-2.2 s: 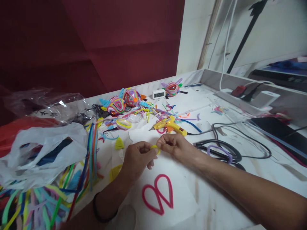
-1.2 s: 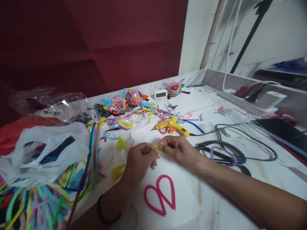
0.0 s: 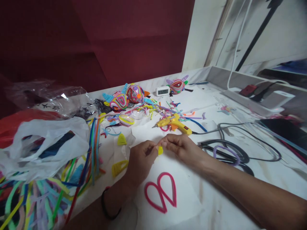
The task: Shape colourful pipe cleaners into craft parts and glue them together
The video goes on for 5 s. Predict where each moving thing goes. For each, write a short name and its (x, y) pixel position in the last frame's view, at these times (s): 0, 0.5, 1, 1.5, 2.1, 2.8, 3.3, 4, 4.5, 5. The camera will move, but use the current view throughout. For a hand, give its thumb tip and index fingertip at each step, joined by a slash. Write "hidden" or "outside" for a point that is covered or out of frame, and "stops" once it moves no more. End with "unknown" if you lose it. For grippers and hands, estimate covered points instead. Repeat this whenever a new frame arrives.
yellow pipe cleaner coil: (160, 150) (159, 149) (161, 151) (159, 147) (157, 145) (140, 133) stops
yellow hot glue gun: (174, 123) (174, 123) (174, 123) (174, 123) (174, 123) (174, 123) (174, 123) (173, 121) (183, 97) (190, 93)
left hand: (157, 147)/(158, 153) (156, 145)/(157, 152) (157, 148)/(159, 154) (155, 147)/(156, 156) (153, 146)/(155, 155) (139, 127)/(138, 134) (116, 143)/(120, 145) (149, 131)/(150, 135) (154, 130)/(156, 134) (174, 122)/(172, 121)
right hand: (161, 143)/(160, 149) (160, 148)/(162, 151) (162, 150)/(166, 155) (159, 146)/(167, 151) (165, 142)/(166, 147) (158, 159)/(163, 163) (156, 189)/(166, 196) (180, 126)/(186, 128) (195, 109)/(196, 114) (200, 106)/(202, 113)

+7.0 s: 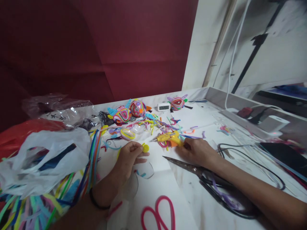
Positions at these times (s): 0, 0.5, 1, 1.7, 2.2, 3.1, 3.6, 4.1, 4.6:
yellow pipe cleaner coil: (145, 148) (144, 153) (142, 157) (146, 146) (143, 155) (146, 156) (147, 156) stops
yellow hot glue gun: (173, 138) (172, 140) (176, 137) (178, 144) (174, 148) (176, 146) stops
left hand: (145, 147)/(142, 148) (145, 152)/(142, 149) (143, 156)/(140, 154) (148, 145)/(145, 142) (142, 152)/(141, 149) (144, 155)/(143, 152) (145, 154)/(145, 151) (147, 153)/(146, 149) (148, 151)/(148, 149)
right hand: (179, 147)/(186, 152) (179, 148)/(186, 152) (187, 149)/(193, 153) (192, 158)/(200, 164) (188, 160)/(196, 164) (192, 156)/(198, 160) stops

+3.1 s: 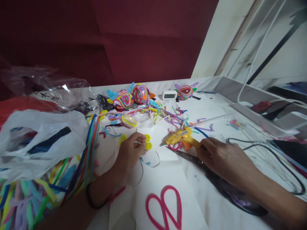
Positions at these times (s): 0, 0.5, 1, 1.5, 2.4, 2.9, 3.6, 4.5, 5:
yellow pipe cleaner coil: (148, 146) (150, 145) (150, 144) (151, 143) (152, 144) (152, 144) (154, 144) (157, 145) (158, 145)
left hand: (146, 144)/(146, 141) (148, 143)/(147, 140) (150, 142)/(149, 138) (151, 140)/(151, 139) (154, 144)/(154, 139) (153, 144)/(154, 141) (154, 145)/(155, 142) (155, 145)/(156, 144) (156, 144)/(158, 144)

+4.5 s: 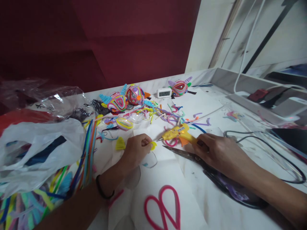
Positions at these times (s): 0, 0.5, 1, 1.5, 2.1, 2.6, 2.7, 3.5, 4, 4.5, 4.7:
yellow pipe cleaner coil: (153, 146) (155, 146) (155, 146) (154, 146) (154, 147) (154, 146) (154, 147) (150, 145) (149, 144) (148, 140) (150, 140)
left hand: (151, 145)/(152, 145) (152, 145)/(154, 145) (151, 145)/(154, 147) (151, 145)/(153, 146) (152, 144)/(153, 146) (151, 145)/(153, 147) (151, 145)/(153, 147) (147, 143)/(149, 144) (145, 142)/(147, 142) (146, 138)/(147, 139) (149, 137)/(148, 138)
right hand: (192, 145)/(203, 150) (195, 144)/(204, 150) (197, 144)/(205, 149) (197, 142)/(204, 148) (192, 141)/(196, 140) (192, 142)/(197, 140) (189, 143)/(197, 140) (174, 181)/(163, 169) (174, 183)/(163, 173) (174, 184)/(162, 173) (174, 181)/(163, 175)

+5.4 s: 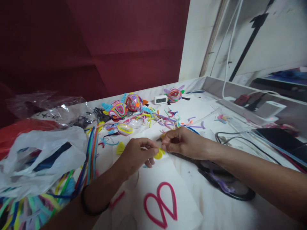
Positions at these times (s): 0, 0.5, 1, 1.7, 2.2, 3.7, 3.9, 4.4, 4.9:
yellow pipe cleaner coil: (159, 154) (158, 157) (158, 158) (158, 157) (156, 155) (158, 149) (158, 149) (157, 146) (157, 144)
left hand: (158, 150)/(158, 152) (159, 154)/(157, 152) (159, 154)/(156, 151) (158, 155)/(157, 157) (158, 155)/(156, 155) (159, 150)/(157, 150) (160, 149)/(158, 149) (161, 147)/(160, 147) (160, 145)/(159, 146)
right hand: (163, 149)/(166, 151) (162, 153)/(165, 156) (162, 154)/(166, 155) (161, 153)/(165, 156) (159, 152)/(165, 154) (158, 144)/(164, 149) (159, 144)/(164, 150) (159, 142)/(163, 146) (159, 141)/(160, 148)

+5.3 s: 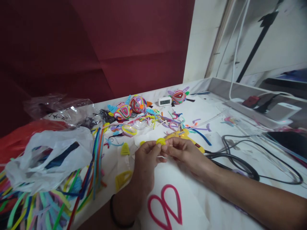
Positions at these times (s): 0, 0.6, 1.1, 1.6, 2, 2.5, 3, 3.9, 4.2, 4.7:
yellow pipe cleaner coil: (161, 142) (163, 147) (163, 148) (163, 149) (163, 151) (163, 152) (163, 153) (166, 155) (166, 155) (163, 154)
left hand: (164, 144)/(161, 145) (161, 144)/(160, 146) (161, 146)/(161, 146) (158, 148)/(162, 149) (158, 149)/(162, 149) (159, 149)/(164, 150) (159, 149)/(165, 150) (161, 151)/(164, 155) (161, 151)/(163, 156) (158, 151)/(159, 155)
right hand: (161, 146)/(166, 149) (164, 148)/(171, 152) (165, 148)/(169, 152) (164, 152)/(168, 154) (161, 153)/(167, 156) (162, 151)/(168, 156) (161, 152)/(167, 156) (168, 153)/(173, 158) (167, 153)/(172, 159) (163, 152)/(164, 156)

